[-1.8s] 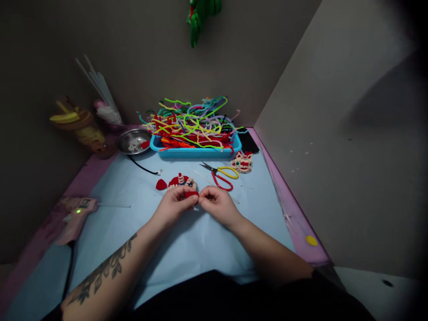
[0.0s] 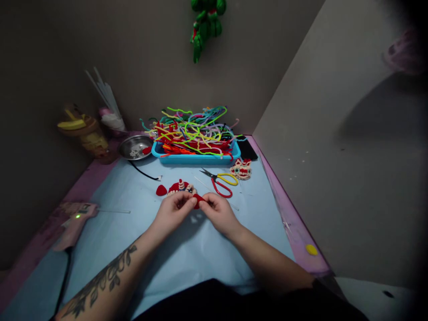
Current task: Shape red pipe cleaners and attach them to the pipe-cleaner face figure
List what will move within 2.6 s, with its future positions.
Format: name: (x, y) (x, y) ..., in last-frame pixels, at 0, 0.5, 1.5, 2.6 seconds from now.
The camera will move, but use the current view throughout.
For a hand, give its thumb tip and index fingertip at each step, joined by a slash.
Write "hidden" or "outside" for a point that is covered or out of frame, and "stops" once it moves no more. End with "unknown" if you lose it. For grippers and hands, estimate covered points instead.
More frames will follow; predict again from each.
left hand: (197, 201)/(197, 203) (192, 197)/(191, 204) (196, 197)/(194, 197) (196, 202)/(190, 208)
right hand: (199, 202)/(202, 208) (197, 203)/(196, 203) (202, 195)/(204, 200) (198, 202)/(200, 204)

